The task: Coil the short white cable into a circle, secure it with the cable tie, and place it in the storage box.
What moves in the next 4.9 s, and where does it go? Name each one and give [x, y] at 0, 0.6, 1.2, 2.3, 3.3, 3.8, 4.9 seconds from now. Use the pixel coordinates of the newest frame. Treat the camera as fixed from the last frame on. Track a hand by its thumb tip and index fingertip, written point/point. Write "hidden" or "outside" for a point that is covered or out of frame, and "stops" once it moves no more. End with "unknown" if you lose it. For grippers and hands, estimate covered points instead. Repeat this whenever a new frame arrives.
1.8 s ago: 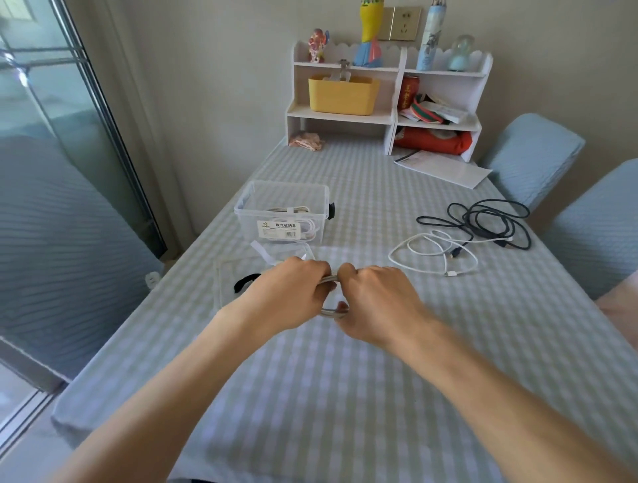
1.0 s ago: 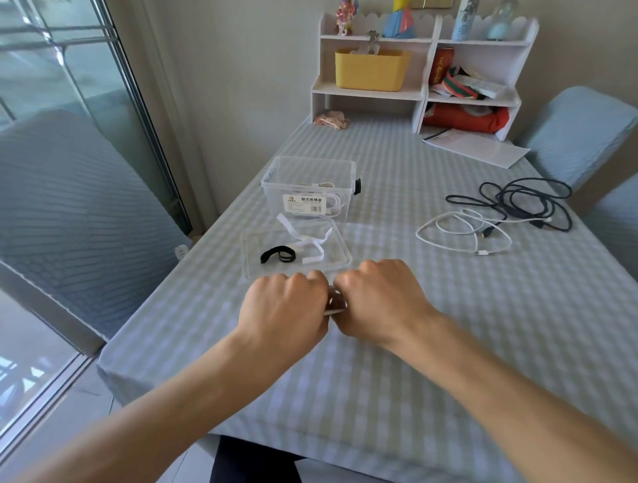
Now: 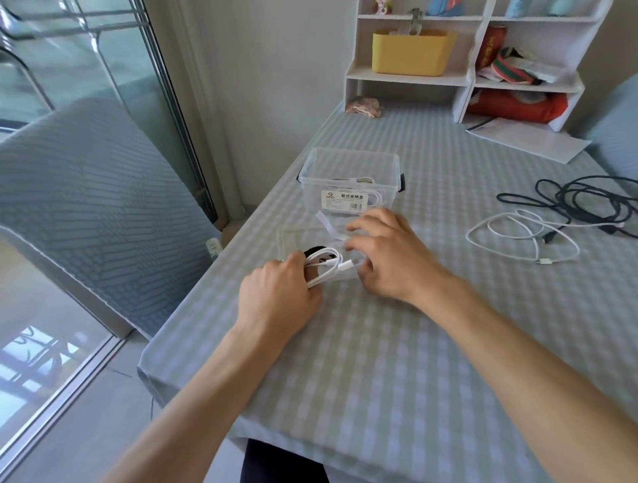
short white cable: [321, 268] [311, 259] [397, 247] [415, 260] [412, 258] [411, 252] [421, 274]
white cable tie: [370, 246] [369, 241] [456, 309] [476, 325] [460, 336] [458, 371] [483, 304]
left hand: [309, 274]/[299, 265] [304, 262]/[294, 278] [406, 243]/[381, 271] [421, 258]/[397, 276] [420, 256]/[395, 274] [415, 256]/[394, 274] [427, 276]/[394, 287]
right hand: [366, 266]/[351, 253] [378, 237]/[372, 241] [448, 301]/[444, 303] [470, 329]/[460, 324] [469, 351]/[454, 361] [456, 340]/[425, 327] [459, 300]/[459, 296]

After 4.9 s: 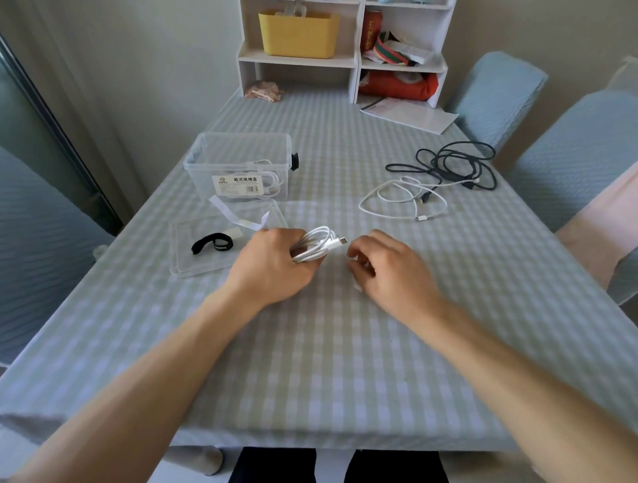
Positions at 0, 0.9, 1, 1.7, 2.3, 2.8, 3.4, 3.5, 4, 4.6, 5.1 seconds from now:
short white cable: [313, 245] [350, 271] [349, 270] [356, 272] [362, 269] [356, 264] [356, 264] [360, 264] [367, 265] [365, 273] [359, 276]
white cable tie: [357, 261] [378, 250] [371, 269] [371, 269] [371, 269] [372, 273] [370, 257] [372, 257] [370, 260] [367, 254] [363, 261]
left hand: [320, 247]/[289, 262] [344, 267]/[345, 246] [337, 280]/[351, 246] [338, 278]/[349, 272] [346, 278]/[351, 272] [351, 272]/[356, 271] [361, 267]/[361, 266] [362, 266]/[364, 264] [360, 262]/[360, 273] [357, 265]/[354, 277] [353, 269]/[362, 272]
right hand: [352, 263]/[351, 260] [357, 277]/[354, 257] [357, 278]/[353, 255] [365, 279]/[351, 261] [354, 291]/[353, 248] [358, 293]/[360, 277] [358, 258]/[356, 262] [360, 258]/[358, 261] [356, 245]/[360, 243] [364, 249]/[363, 234] [363, 266]/[363, 260]

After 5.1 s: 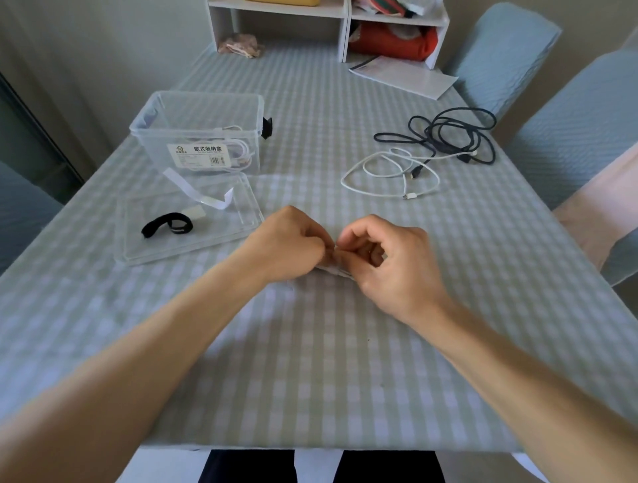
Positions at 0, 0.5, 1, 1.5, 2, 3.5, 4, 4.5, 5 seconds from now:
short white cable: [335, 265] [327, 269] [339, 271] [344, 261] [315, 268] [331, 199] [318, 209] [329, 206] [329, 197]
white cable tie: [332, 254] [321, 261] [339, 264] [348, 255] [319, 251] [338, 200] [342, 210] [333, 212] [333, 205]
left hand: [329, 256]/[338, 261] [323, 257]/[336, 265] [334, 253]/[338, 263] [332, 249]/[334, 256] [304, 253]/[305, 252] [323, 205]/[329, 206] [302, 208]/[312, 218] [319, 216]/[325, 216] [320, 219]/[326, 215]
right hand: [339, 253]/[340, 247] [348, 254]/[341, 262] [360, 269]/[344, 247] [353, 254]/[345, 233] [313, 261]/[316, 256] [333, 203]/[342, 212] [343, 219]/[342, 227] [334, 220]/[330, 229] [336, 210]/[333, 219]

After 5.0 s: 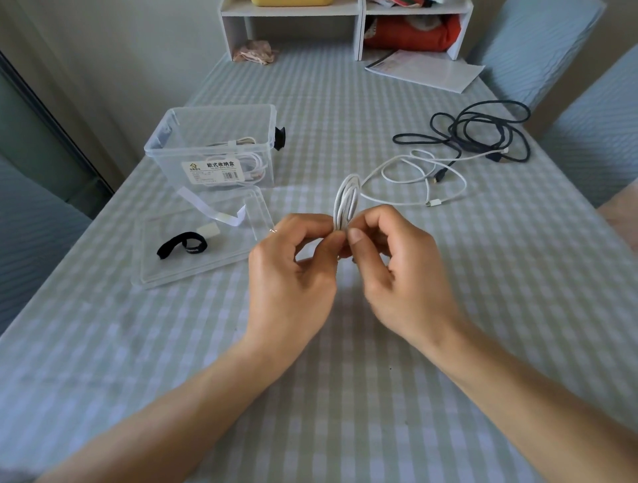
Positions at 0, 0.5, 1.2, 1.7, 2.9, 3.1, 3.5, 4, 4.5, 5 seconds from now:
short white cable: [344, 214] [338, 211] [329, 224] [344, 223] [342, 239] [342, 247] [348, 241] [354, 238] stops
left hand: [335, 237]/[342, 233] [349, 234]/[342, 227] [318, 233]/[327, 237] [335, 232]/[336, 234] [330, 227]/[350, 237] [331, 233]/[349, 237] [337, 235]/[344, 238] [343, 235]/[354, 234] stops
right hand: [352, 227]/[349, 237] [361, 224]/[345, 223] [355, 229]/[344, 222] [355, 243]/[348, 239] [344, 242]/[341, 246] [345, 246]/[335, 254] [351, 239]/[349, 255] [353, 237]/[353, 246] [355, 233]/[350, 245] [358, 231]/[356, 247]

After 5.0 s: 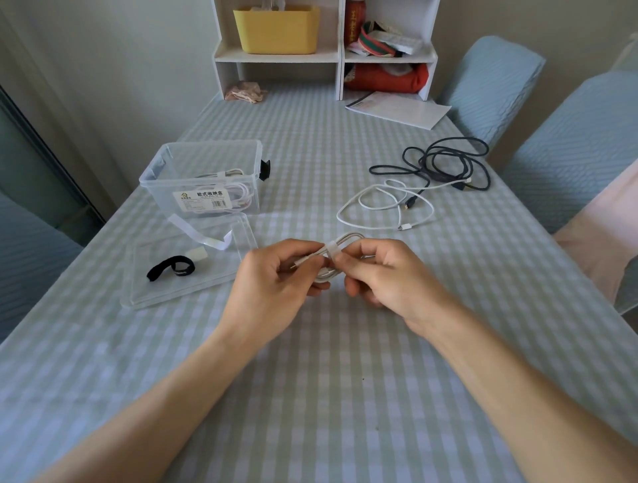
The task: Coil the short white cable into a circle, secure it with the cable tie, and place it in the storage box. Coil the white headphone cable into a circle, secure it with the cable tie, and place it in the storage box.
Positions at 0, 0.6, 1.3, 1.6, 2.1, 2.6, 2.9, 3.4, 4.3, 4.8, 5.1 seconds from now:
short white cable: [331, 256] [323, 254] [217, 193] [213, 165] [217, 171] [221, 177] stops
white cable tie: [332, 250] [321, 255] [218, 192] [213, 161] hidden hidden hidden hidden hidden hidden hidden
white headphone cable: [387, 204] [387, 204] [387, 204] [387, 204] [387, 204] [387, 204] [402, 201] [373, 221] [375, 266] [358, 259] [390, 227]
left hand: [318, 259]/[330, 252] [298, 247]/[311, 239] [188, 192]/[188, 182] [183, 158]/[181, 151] [229, 164]/[240, 160] [355, 242]/[358, 223] [359, 235]/[341, 244] [332, 259]/[322, 252] [341, 231]/[346, 247] [298, 215]/[307, 224] [303, 212]/[312, 216]
right hand: [333, 251]/[331, 266] [348, 235]/[358, 229] [301, 207]/[298, 211] [275, 191]/[272, 197] [323, 204]/[319, 208] [418, 223]/[413, 216] [409, 245]/[396, 222] [373, 264]/[365, 255] [382, 248]/[372, 232] [369, 230]/[377, 265] [363, 231]/[349, 251]

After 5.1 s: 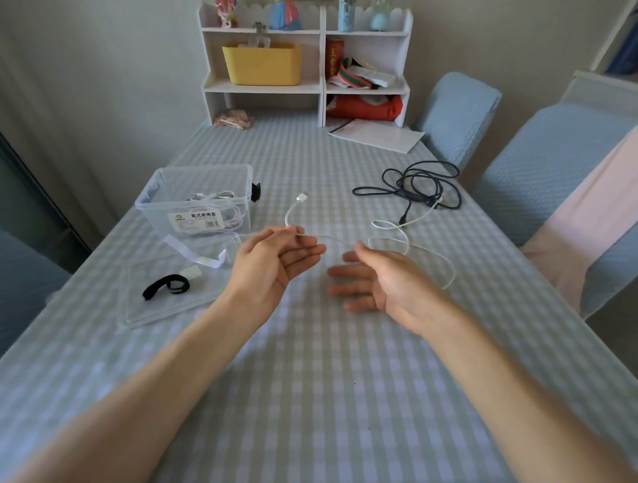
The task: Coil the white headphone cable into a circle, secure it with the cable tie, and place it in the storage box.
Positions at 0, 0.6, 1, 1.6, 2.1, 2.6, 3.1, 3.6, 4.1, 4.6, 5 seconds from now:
white headphone cable: [374, 240] [370, 249] [349, 247] [344, 268] [357, 268] [360, 270] [361, 275] [347, 263] [344, 269] [340, 244] [299, 248]
left hand: [294, 230]/[302, 233] [299, 261]/[305, 272] [307, 263]/[320, 255] [328, 263]/[334, 256] [349, 282]/[337, 276] [336, 261]/[342, 270] [349, 262]/[347, 278] [325, 242]/[330, 263] [335, 243]/[331, 272] [317, 223]/[322, 240] [271, 229]/[272, 233]
right hand: [350, 246]/[337, 266] [379, 255]/[371, 254] [366, 269]/[341, 242] [347, 276]/[342, 288] [373, 260]/[364, 273] [365, 252]/[357, 259] [360, 251]/[352, 254] [365, 246]/[364, 242] [351, 253]/[349, 273] [362, 240]/[352, 249] [344, 258]/[346, 283]

